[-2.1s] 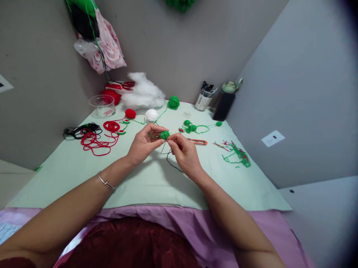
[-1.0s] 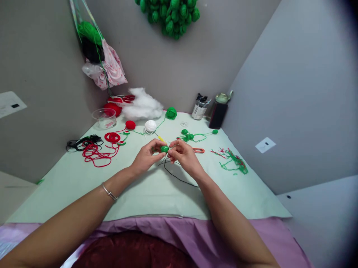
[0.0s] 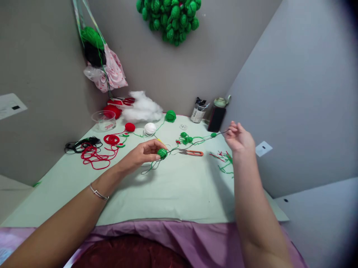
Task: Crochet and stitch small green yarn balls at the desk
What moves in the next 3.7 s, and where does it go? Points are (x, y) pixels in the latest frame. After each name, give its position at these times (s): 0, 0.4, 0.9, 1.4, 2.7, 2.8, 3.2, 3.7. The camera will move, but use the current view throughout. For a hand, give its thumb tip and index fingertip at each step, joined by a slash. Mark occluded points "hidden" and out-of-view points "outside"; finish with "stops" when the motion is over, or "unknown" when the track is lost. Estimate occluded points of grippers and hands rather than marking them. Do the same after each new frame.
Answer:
needle with black yarn: (193, 143) (169, 162) (217, 139) (184, 156) (170, 161) stops
right hand: (229, 117)/(232, 124) (170, 150)/(163, 157) (232, 127)/(231, 131) (188, 142)/(183, 145) (175, 152)/(172, 154) (175, 152)/(172, 155) (171, 154)/(172, 157) (171, 153)/(170, 156)

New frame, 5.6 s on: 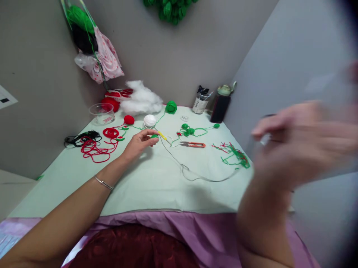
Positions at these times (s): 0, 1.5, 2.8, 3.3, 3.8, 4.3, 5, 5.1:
small green crocheted ball: (155, 137) (156, 133) (160, 138) (158, 136) (158, 137) (160, 138) (161, 140) (162, 141)
left hand: (159, 139)/(159, 135) (159, 139)/(156, 129) (164, 144)/(157, 138) (162, 141)/(158, 133) (162, 143)/(157, 134) (163, 142)/(158, 137) (166, 145)/(160, 138) (166, 146)/(160, 140)

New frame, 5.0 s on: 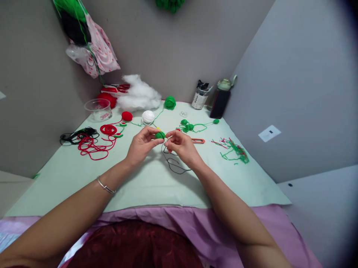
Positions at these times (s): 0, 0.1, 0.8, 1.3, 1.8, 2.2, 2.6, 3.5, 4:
needle with black yarn: (171, 159) (170, 160) (172, 160) (179, 165) (189, 171) (173, 158) (176, 160) (170, 157) (170, 158)
left hand: (165, 141)/(159, 134) (165, 142)/(159, 136) (167, 146)/(165, 139) (161, 145)/(162, 139) (160, 141)/(160, 134) (158, 139)/(158, 131) (162, 142)/(162, 133) (159, 135)/(159, 129) (159, 136)/(159, 130)

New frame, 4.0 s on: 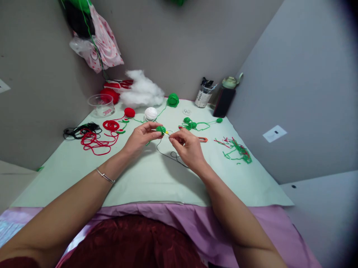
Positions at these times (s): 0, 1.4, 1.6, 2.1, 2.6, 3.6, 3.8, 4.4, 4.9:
small green crocheted ball: (161, 130) (164, 134) (163, 133) (161, 131) (162, 133) (163, 135) (164, 140) (161, 136) (160, 133)
needle with black yarn: (172, 155) (174, 154) (173, 154) (172, 154) (172, 154) (172, 154) (173, 155) (225, 117) (172, 144)
left hand: (162, 133)/(162, 126) (166, 137)/(163, 133) (165, 136)/(161, 131) (163, 133)/(160, 128) (164, 135)/(161, 131) (167, 139)/(162, 134) (169, 144)/(166, 137) (166, 141)/(163, 135) (164, 135)/(164, 132)
right hand: (172, 139)/(170, 142) (168, 139)/(169, 141) (167, 138)/(166, 139) (166, 140)/(164, 138) (166, 139)/(166, 138) (167, 137)/(169, 137) (171, 138)/(170, 141) (319, 80)/(337, 77) (174, 123)/(174, 129)

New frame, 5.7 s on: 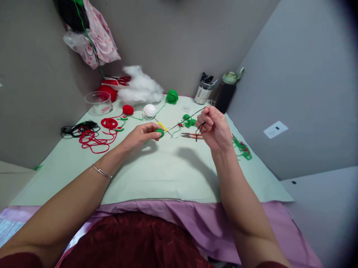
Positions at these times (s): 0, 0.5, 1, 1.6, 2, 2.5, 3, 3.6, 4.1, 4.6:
small green crocheted ball: (160, 132) (161, 131) (161, 132) (161, 133) (163, 136) (163, 141) (163, 138) (162, 138) (164, 140) (169, 141)
needle with black yarn: (190, 119) (179, 146) (174, 147) (174, 147) (174, 148) (174, 149) (174, 148) (173, 148) (174, 149) (178, 148)
left hand: (163, 134)/(163, 131) (163, 134)/(164, 127) (162, 136)/(165, 128) (163, 139)/(163, 130) (165, 141)/(165, 133) (166, 147)/(163, 137) (167, 143)/(162, 135) (168, 143)/(162, 135) (170, 145)/(164, 137) (171, 147)/(167, 138)
right hand: (209, 104)/(203, 114) (184, 123)/(178, 119) (174, 131)/(170, 135) (171, 135)/(168, 137) (172, 135)/(170, 137) (169, 138)/(169, 141) (171, 137)/(167, 139) (170, 138)/(167, 139) (169, 138)/(169, 140) (173, 137)/(174, 138)

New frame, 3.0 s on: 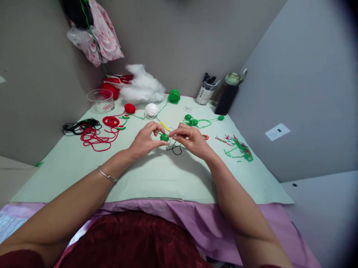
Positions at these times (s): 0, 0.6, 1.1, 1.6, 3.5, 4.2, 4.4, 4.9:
small green crocheted ball: (164, 138) (164, 137) (166, 139) (171, 141) (159, 127) (162, 128) (161, 128) (160, 123)
needle with black yarn: (175, 147) (175, 148) (176, 148) (180, 147) (189, 162) (176, 149) (170, 145) (170, 145)
left hand: (168, 143)/(164, 134) (169, 143)/(164, 135) (171, 145)/(166, 136) (172, 147)/(169, 137) (165, 132)/(164, 124) (164, 134)/(163, 125) (164, 132)/(162, 126) (162, 124)/(160, 121)
right hand: (172, 136)/(169, 139) (171, 137)/(169, 138) (170, 137)/(171, 139) (175, 137)/(175, 138) (250, 107)/(236, 92) (174, 125)/(175, 129) (167, 132)/(168, 135) (171, 132)/(170, 134)

